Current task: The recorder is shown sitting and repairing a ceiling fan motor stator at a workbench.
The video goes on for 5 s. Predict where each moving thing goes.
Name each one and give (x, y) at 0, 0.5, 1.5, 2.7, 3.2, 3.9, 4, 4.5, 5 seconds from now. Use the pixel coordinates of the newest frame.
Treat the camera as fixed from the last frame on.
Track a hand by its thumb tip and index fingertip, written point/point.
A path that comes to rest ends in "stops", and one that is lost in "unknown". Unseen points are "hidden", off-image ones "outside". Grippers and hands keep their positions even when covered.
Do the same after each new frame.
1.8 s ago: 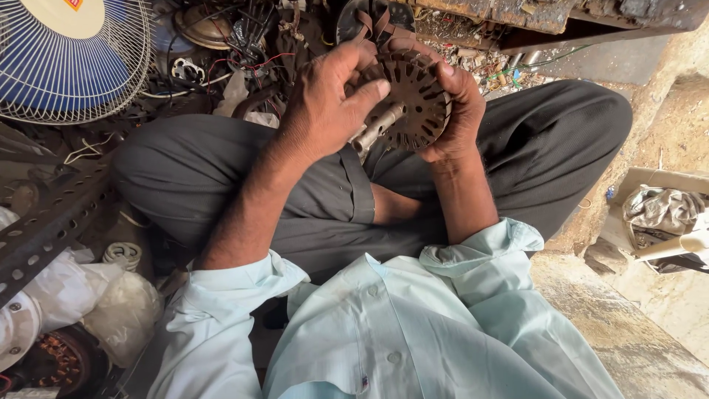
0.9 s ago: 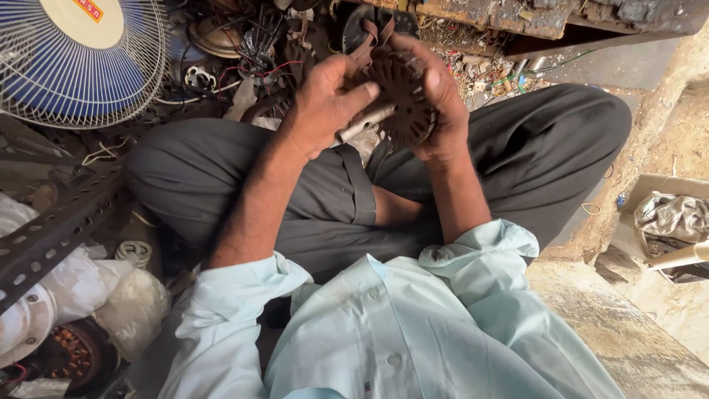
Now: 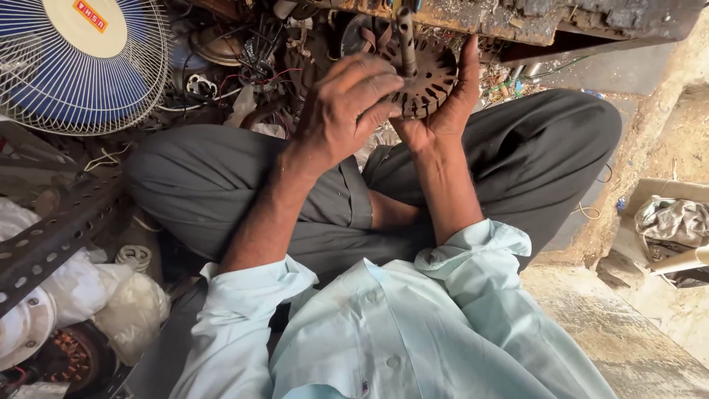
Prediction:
rusty slotted fan stator with shaft: (417, 80) (403, 93) (405, 86) (401, 97) (400, 95) (394, 92) (394, 91) (397, 99) (401, 96)
left hand: (399, 110)/(399, 82) (379, 90)/(384, 69) (395, 99)/(393, 81) (370, 73)/(384, 57) (380, 118)/(366, 79) (396, 102)/(387, 53) (393, 100)/(382, 64) (392, 104)/(375, 62) (400, 93)/(383, 81)
right hand: (477, 43)/(423, 28) (465, 46)/(401, 50) (457, 54)/(415, 59) (452, 77)/(406, 24) (442, 80)/(402, 32) (430, 73)/(400, 30) (428, 73)/(398, 30) (420, 84)/(385, 40) (419, 72)/(387, 39)

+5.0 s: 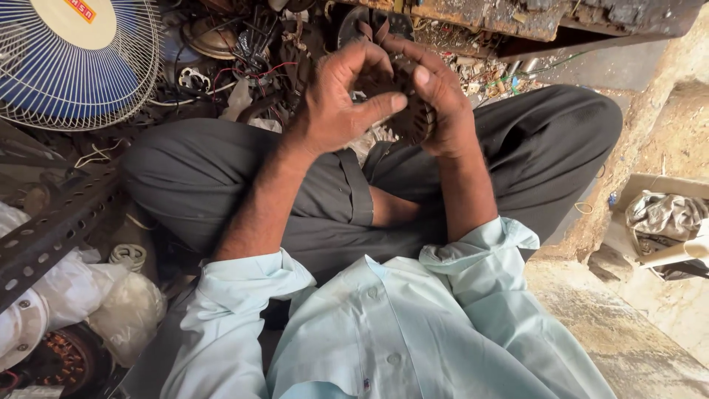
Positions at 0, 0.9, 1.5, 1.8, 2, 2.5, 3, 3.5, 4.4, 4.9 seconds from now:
rusty slotted fan stator with shaft: (403, 100) (402, 107) (401, 105) (400, 102) (401, 96) (407, 94) (385, 83) (387, 88) (385, 79) (375, 72)
left hand: (402, 97)/(386, 85) (387, 104)/(365, 89) (376, 106)/(366, 92) (367, 88)/(356, 61) (366, 87)/(357, 59) (377, 93)/(379, 87) (347, 71)/(352, 69) (357, 89)/(366, 87) (356, 83)/(354, 75) (338, 65)/(342, 60)
right hand: (422, 76)/(389, 43) (435, 74)/(376, 59) (441, 100)/(391, 74) (453, 76)/(377, 60) (462, 53)/(376, 53) (464, 60)/(400, 49) (440, 53)/(380, 41) (468, 46)/(384, 37) (447, 46)/(390, 26) (431, 58)/(390, 38)

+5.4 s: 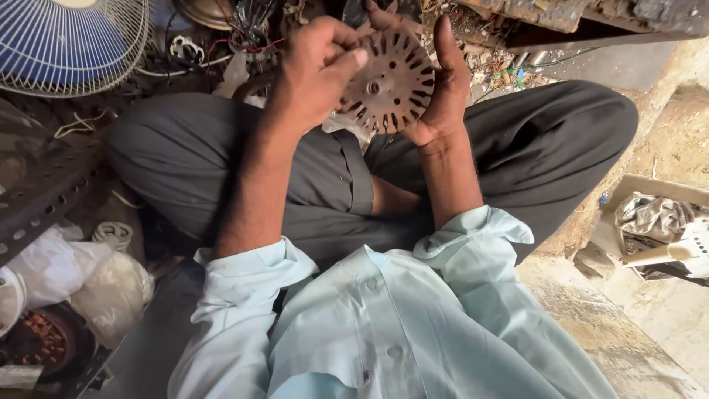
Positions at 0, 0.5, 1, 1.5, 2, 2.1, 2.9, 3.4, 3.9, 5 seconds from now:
rusty slotted fan stator with shaft: (385, 81) (401, 62) (395, 60) (386, 62) (390, 73) (387, 70) (387, 61) (393, 57) (385, 60) (378, 86)
left hand: (363, 54)/(361, 51) (374, 62)/(367, 53) (361, 41)/(360, 38) (350, 35)/(348, 33) (360, 43)/(354, 40) (358, 39)/(352, 38) (378, 45)/(354, 49) (365, 36)/(358, 26) (357, 38)/(338, 49) (413, 86)/(406, 28)
right hand: (458, 23)/(383, 22) (467, 27)/outside (464, 40)/(414, 7) (433, 57)/(421, 14) (448, 19)/(384, 17) (440, 21)/(376, 13) (436, 33)/(400, 11) (440, 26)/(400, 16) (442, 21)/(395, 10) (462, 13)/(388, 15)

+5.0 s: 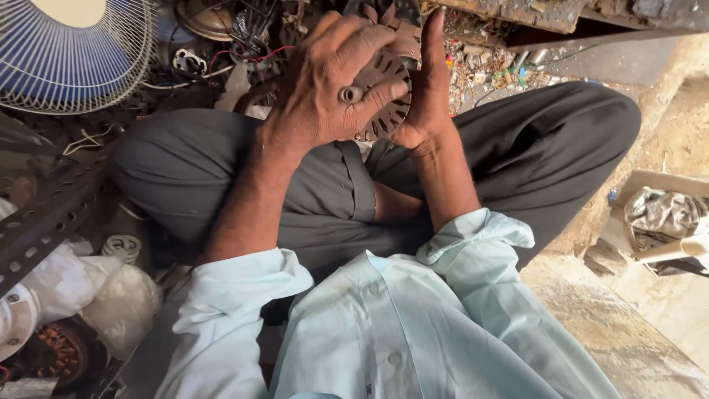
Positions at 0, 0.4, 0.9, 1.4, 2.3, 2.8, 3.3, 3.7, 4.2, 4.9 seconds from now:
rusty slotted fan stator with shaft: (371, 94) (377, 81) (390, 98) (396, 96) (395, 98) (399, 88) (395, 100) (396, 103) (413, 83) (404, 85)
left hand: (404, 93)/(395, 37) (393, 72)/(366, 33) (385, 103)/(390, 63) (390, 102)/(410, 54) (389, 105)/(392, 57) (395, 126)/(382, 25) (392, 100)/(368, 80) (386, 111)/(366, 87) (375, 85)/(369, 54) (380, 80)/(377, 75)
right hand: (451, 20)/(378, 25) (447, 31)/(365, 29) (445, 26)/(377, 26) (467, 22)/(385, 31) (447, 38)/(385, 39) (453, 43)/(393, 27) (415, 63)/(374, 50) (405, 81)/(380, 69) (458, 44)/(408, 42) (448, 53)/(394, 37)

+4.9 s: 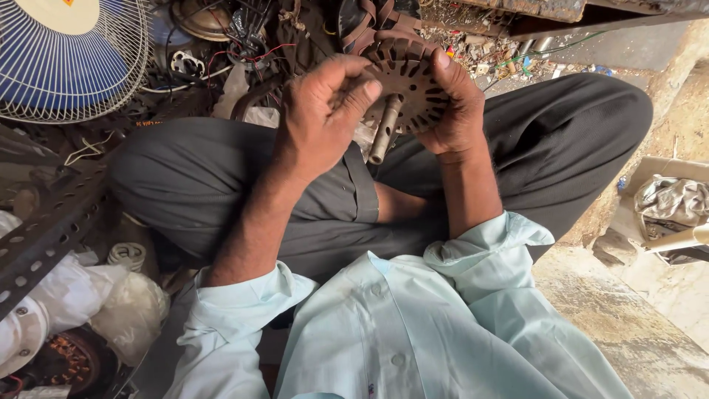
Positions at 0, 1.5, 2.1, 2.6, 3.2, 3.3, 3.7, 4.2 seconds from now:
rusty slotted fan stator with shaft: (401, 89) (383, 108) (366, 88) (381, 72) (369, 73) (377, 72) (372, 76) (371, 96)
left hand: (376, 84)/(372, 79) (362, 90)/(360, 88) (331, 75)/(324, 70) (343, 91)/(341, 75) (329, 80)/(332, 71) (335, 87)/(340, 77) (339, 82)/(343, 79) (346, 77)/(342, 86)
right hand: (445, 55)/(389, 39) (419, 64)/(367, 52) (406, 48)/(342, 40) (437, 30)/(375, 11) (429, 37)/(383, 20) (430, 36)/(385, 20) (438, 57)/(380, 6) (400, 49)/(346, 46)

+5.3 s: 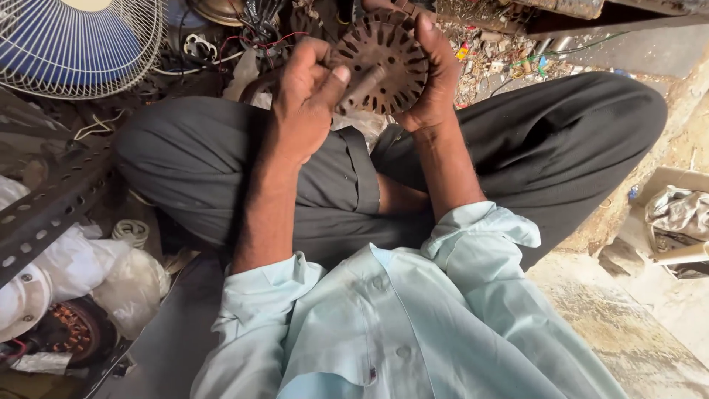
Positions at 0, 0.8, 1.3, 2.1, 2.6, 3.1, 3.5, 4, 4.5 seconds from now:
rusty slotted fan stator with shaft: (381, 65) (393, 51) (398, 57) (391, 82) (381, 81) (375, 54) (377, 63) (390, 50) (394, 71)
left hand: (343, 68)/(340, 65) (360, 88)/(331, 17) (408, 123)/(362, 0) (399, 129)/(362, 51) (387, 98)/(357, 43) (377, 88)/(373, 23) (387, 84)/(368, 34) (384, 79)/(381, 50) (316, 86)/(287, 28)
right hand: (429, 24)/(381, 9) (452, 9)/outside (458, 7)/outside (439, 46)/(372, 25) (447, 32)/(390, 7) (382, 74)/(402, 50) (394, 69)/(411, 49) (402, 68)/(421, 53) (428, 81)/(433, 72)

